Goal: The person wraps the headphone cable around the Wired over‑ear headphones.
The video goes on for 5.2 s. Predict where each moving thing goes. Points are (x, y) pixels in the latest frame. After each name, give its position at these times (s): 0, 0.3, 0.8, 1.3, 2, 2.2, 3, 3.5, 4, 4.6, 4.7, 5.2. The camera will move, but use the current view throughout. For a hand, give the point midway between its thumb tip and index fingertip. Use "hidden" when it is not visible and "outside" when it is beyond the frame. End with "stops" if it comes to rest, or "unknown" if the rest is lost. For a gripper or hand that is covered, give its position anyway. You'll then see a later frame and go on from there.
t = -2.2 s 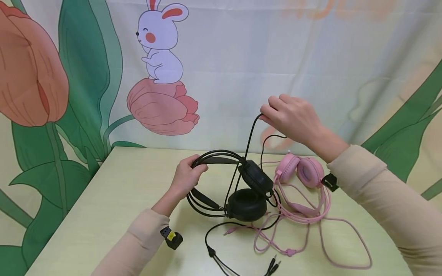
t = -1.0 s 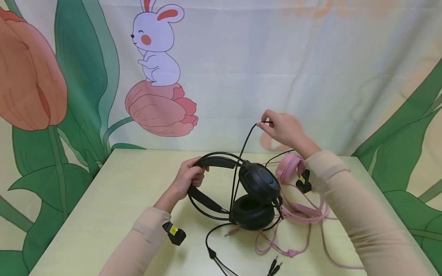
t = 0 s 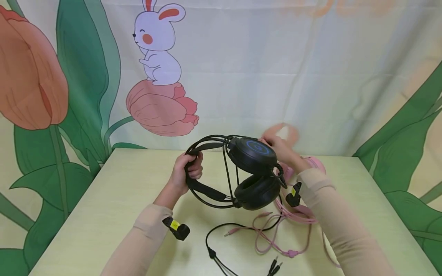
black wired over-ear headphones: (237, 172) (237, 166) (232, 150) (225, 146) (222, 144) (222, 145) (218, 146) (224, 149) (221, 144) (210, 141) (211, 142) (214, 145)
left hand: (195, 157) (196, 154) (190, 148) (185, 147) (187, 151) (186, 151) (186, 153) (193, 155) (191, 152) (180, 149) stops

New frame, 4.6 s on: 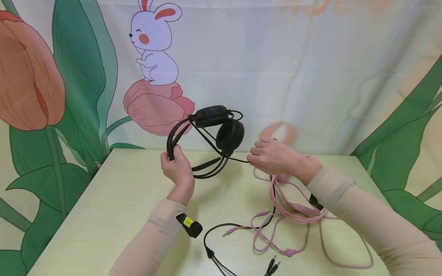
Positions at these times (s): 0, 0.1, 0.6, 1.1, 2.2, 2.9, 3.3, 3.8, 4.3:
black wired over-ear headphones: (207, 141) (209, 142) (212, 144) (207, 143) (211, 161) (225, 170) (234, 178) (241, 185) (242, 192)
left hand: (177, 149) (177, 149) (178, 150) (175, 148) (181, 151) (195, 153) (203, 157) (208, 164) (206, 170)
right hand: (245, 158) (246, 159) (250, 154) (252, 160) (255, 135) (253, 129) (256, 122) (260, 120) (264, 130)

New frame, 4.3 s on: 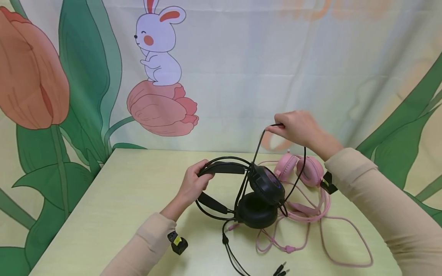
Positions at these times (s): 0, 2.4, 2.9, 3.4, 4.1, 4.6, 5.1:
black wired over-ear headphones: (244, 192) (233, 160) (222, 153) (213, 153) (206, 156) (198, 156) (195, 152)
left hand: (209, 170) (189, 159) (182, 158) (178, 158) (172, 161) (167, 160) (164, 157)
right hand: (265, 130) (250, 170) (233, 177) (231, 181) (231, 187) (229, 191) (235, 186)

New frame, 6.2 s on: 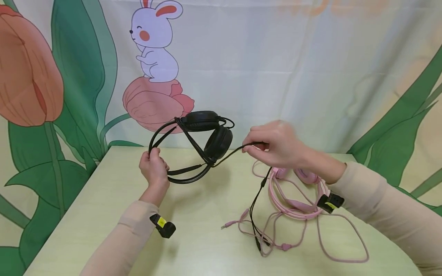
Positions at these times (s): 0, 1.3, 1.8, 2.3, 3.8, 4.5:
black wired over-ear headphones: (193, 146) (205, 150) (219, 164) (227, 174) (231, 184) (235, 185)
left hand: (160, 151) (171, 146) (186, 150) (196, 155) (198, 164) (196, 165)
right hand: (237, 148) (247, 118) (248, 114) (245, 122) (249, 120) (248, 127)

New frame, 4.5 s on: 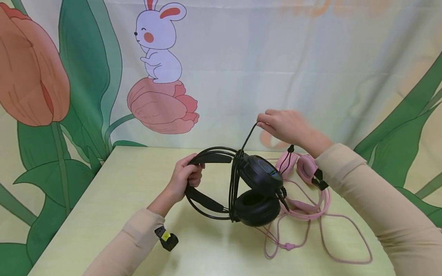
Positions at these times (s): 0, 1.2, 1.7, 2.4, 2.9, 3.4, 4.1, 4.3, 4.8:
black wired over-ear headphones: (238, 186) (243, 172) (240, 163) (223, 140) (211, 140) (202, 137) (203, 149) (204, 151) (211, 164)
left hand: (199, 165) (199, 160) (193, 156) (180, 144) (173, 145) (167, 144) (168, 148) (169, 149) (177, 154)

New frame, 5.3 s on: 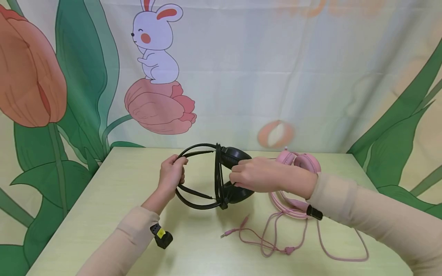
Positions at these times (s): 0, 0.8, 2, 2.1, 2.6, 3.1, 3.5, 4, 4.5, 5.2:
black wired over-ear headphones: (216, 176) (226, 189) (231, 189) (232, 189) (232, 189) (231, 190) (228, 189) (220, 185) (216, 184) (216, 184)
left hand: (185, 160) (193, 170) (196, 176) (197, 176) (197, 177) (196, 179) (194, 179) (190, 180) (187, 180) unknown
right hand: (231, 179) (232, 161) (225, 162) (225, 162) (225, 159) (224, 157) (224, 158) (223, 160) (218, 173) (216, 177)

